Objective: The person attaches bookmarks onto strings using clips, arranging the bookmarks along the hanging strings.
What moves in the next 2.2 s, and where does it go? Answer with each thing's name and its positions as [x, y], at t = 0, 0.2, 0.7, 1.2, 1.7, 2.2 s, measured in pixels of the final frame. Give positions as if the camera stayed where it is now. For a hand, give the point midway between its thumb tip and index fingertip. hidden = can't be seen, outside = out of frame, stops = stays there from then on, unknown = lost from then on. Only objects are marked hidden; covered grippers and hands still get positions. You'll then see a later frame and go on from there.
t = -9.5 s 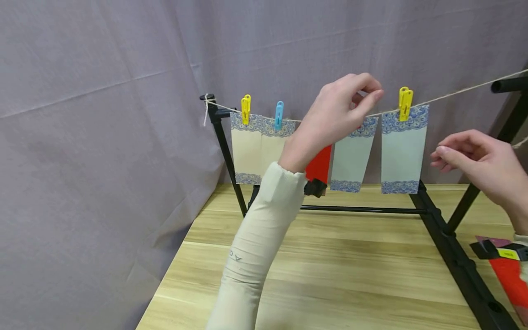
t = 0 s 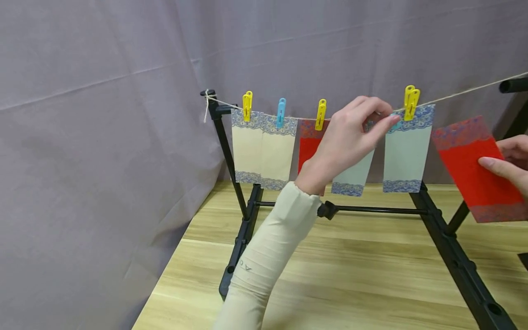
red bookmark with patterned ends: [478, 170] [475, 166] [475, 161] [471, 156] [465, 151] hidden
light blue clip: [394, 124] [408, 116] [430, 101] [441, 89] [457, 89] hidden
left hand: [401, 123] [412, 115] [436, 94] [450, 80] [456, 82] unknown
right hand: [493, 156] [492, 152] [490, 145] [491, 140] [484, 136] unknown

